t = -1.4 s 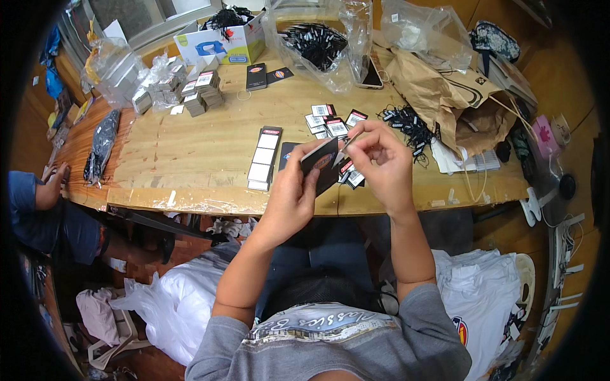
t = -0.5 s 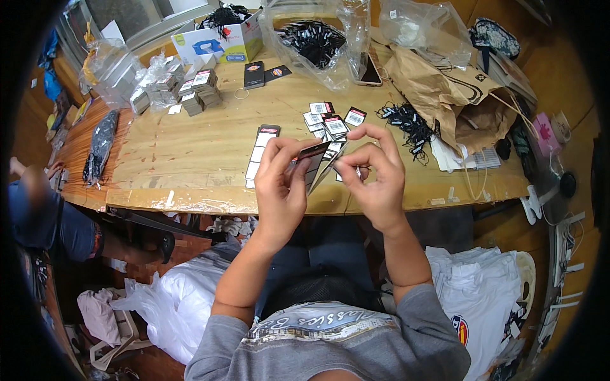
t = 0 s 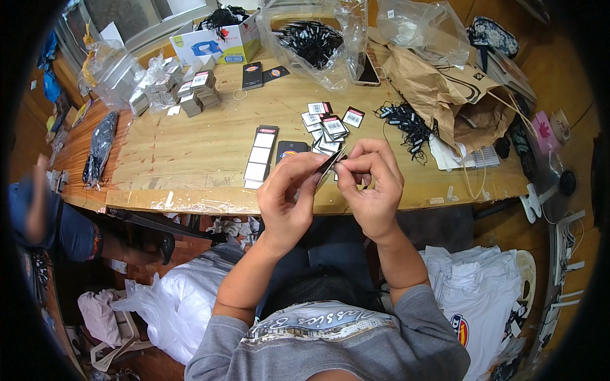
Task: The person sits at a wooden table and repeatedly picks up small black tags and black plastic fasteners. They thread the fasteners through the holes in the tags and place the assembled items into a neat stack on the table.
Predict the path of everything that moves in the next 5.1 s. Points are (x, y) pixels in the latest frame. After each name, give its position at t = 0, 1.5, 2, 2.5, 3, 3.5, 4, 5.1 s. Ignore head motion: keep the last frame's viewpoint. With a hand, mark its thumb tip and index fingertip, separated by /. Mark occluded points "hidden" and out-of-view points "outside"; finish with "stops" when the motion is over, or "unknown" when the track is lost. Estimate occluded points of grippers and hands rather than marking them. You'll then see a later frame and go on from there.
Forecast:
black and white hang tag set: (328, 166) (326, 180) (310, 191) (318, 204) (337, 249) (216, 207) (198, 168) (198, 168)
left hand: (316, 174)/(319, 161) (328, 179)/(337, 168) (332, 182)/(331, 160) (345, 217)/(334, 154) (335, 229)/(343, 224) (218, 218)/(223, 191) (225, 162)/(238, 145) (295, 122)/(295, 119)
right hand: (338, 167)/(349, 165) (354, 174)/(351, 161) (354, 178)/(350, 167) (367, 188)/(365, 175) (333, 196)/(335, 193) (286, 181)/(279, 180) (265, 211)/(263, 196) (342, 107)/(349, 102)

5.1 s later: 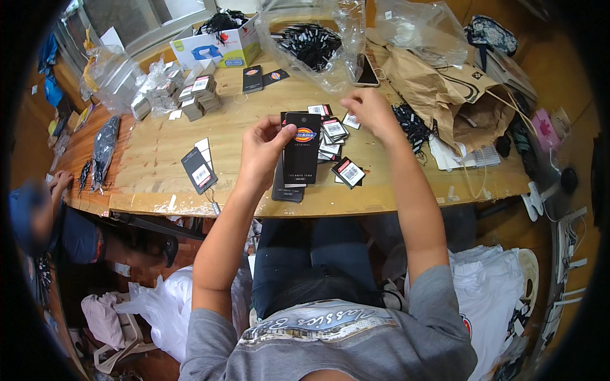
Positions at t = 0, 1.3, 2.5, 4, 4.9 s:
black and white hang tag set: (301, 149) (327, 176) (320, 176) (312, 179) (317, 184)
black string fastener: hidden (384, 112) (379, 131) (336, 168) (341, 193)
left hand: (294, 126)/(294, 123) (328, 159)/(328, 149) (323, 154)/(321, 148) (322, 176)/(310, 169) (315, 189)/(319, 170)
right hand: (340, 109)/(348, 104) (392, 112)/(393, 108) (418, 115)/(408, 116) (339, 173)/(347, 169) (341, 172)/(343, 172)

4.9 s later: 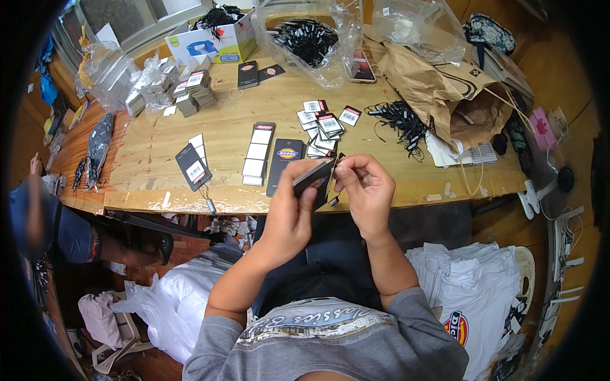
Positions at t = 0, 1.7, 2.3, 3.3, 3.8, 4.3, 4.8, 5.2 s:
black and white hang tag set: (314, 180) (319, 189) (305, 212) (328, 210) (314, 229) (330, 233) (325, 252) (242, 241)
black string fastener: (337, 189) (335, 185) (320, 196) (344, 198) (338, 200) (355, 216) (323, 207) (296, 230)
left hand: (311, 184)/(315, 165) (313, 193)/(312, 185) (310, 190)/(310, 185) (315, 197)/(321, 188) (328, 203)/(314, 193) (348, 256)/(335, 184) (328, 230)/(334, 224) (248, 247)/(254, 234)
right hand: (337, 168)/(340, 167) (331, 185)/(340, 183) (319, 196)/(324, 190) (357, 191)/(348, 190) (345, 189)/(343, 193) (355, 207)/(358, 209) (320, 198)/(330, 198) (308, 227)/(303, 225)

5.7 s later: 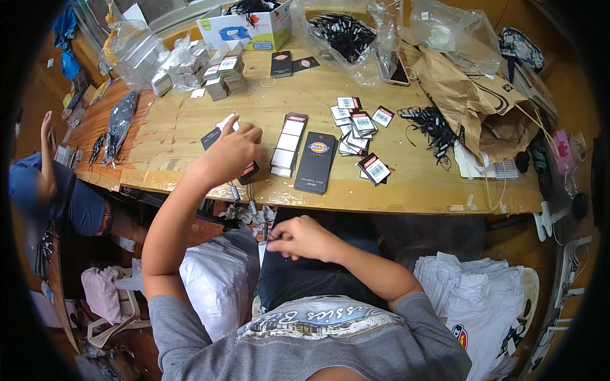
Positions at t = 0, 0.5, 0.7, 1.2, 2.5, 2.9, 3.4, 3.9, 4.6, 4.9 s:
black and white hang tag set: hidden (314, 159) (317, 147) (326, 125) (347, 145) (390, 132) (316, 111) (270, 120) (249, 158) (246, 180)
black string fastener: hidden hidden hidden hidden (406, 98) (399, 81) (386, 127) (413, 128) (350, 169) (391, 176)
left hand: (249, 157)/(259, 156) (287, 137)/(296, 101) (287, 107)/(284, 84) (316, 101)/(312, 102) (344, 125)/(342, 115) (393, 97)/(394, 91) (300, 85)/(310, 81) (246, 97)/(258, 86) (219, 123)/(243, 97) (222, 152)/(236, 129)
right hand: (271, 247)/(276, 245) (319, 166)/(324, 131) (317, 135)/(321, 116) (379, 112)/(387, 104) (407, 91)/(407, 92) (402, 79)/(402, 79) (387, 137)/(374, 123) (412, 118)/(408, 115) (344, 187)/(327, 185) (397, 174)/(378, 176)

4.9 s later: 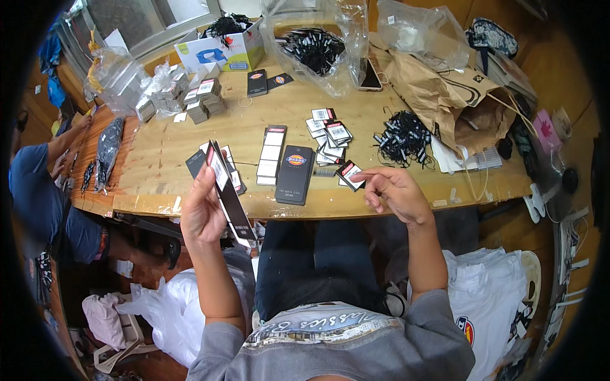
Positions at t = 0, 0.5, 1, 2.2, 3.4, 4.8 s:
black and white hang tag set: (230, 195) (276, 219) (297, 207) (326, 203) (330, 200) (313, 224)
black string fastener: (367, 179) (359, 166) (346, 200) (331, 199) (336, 206) (323, 218)
left hand: (206, 171)/(217, 148) (261, 198)/(268, 184) (291, 198)/(277, 187) (312, 215)/(320, 200) (314, 225)/(325, 205) (312, 221)/(316, 211)
right hand: (373, 177)/(355, 181) (450, 138)/(444, 127) (342, 201)/(342, 194) (333, 202)/(336, 204) (333, 206)/(336, 210) (325, 228)/(328, 224)

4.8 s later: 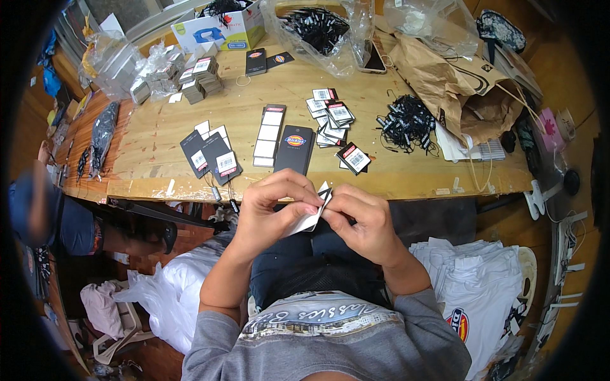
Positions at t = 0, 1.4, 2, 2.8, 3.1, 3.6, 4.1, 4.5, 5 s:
black and white hang tag set: (313, 210) (309, 211) (322, 219) (334, 238) (334, 246) (292, 237) (237, 162) stops
black string fastener: (323, 203) (353, 198) (342, 201) (349, 203) (333, 197) (316, 211) (265, 190) stops
long white tag with red top: hidden hidden hidden hidden hidden (268, 135) (268, 135) (275, 127) (249, 96)
black logo tag: (294, 152) (294, 152) (294, 152) (294, 152) (294, 152) (294, 152) (294, 152) (295, 147) (294, 137)
left hand: (312, 206)/(316, 195) (288, 190)/(299, 184) (324, 204)/(314, 188) (350, 246)/(341, 220) (336, 227)/(343, 223) (288, 241)/(294, 219) (246, 142)/(265, 124) (272, 134)/(279, 94) (250, 78)/(241, 59)
right hand: (325, 213)/(329, 209) (355, 202)/(351, 189) (352, 206)/(353, 193) (358, 208)/(361, 196) (339, 193)/(337, 189) (326, 211)/(323, 205) (281, 200)/(282, 184) (299, 151)/(308, 125) (295, 130)/(303, 106)

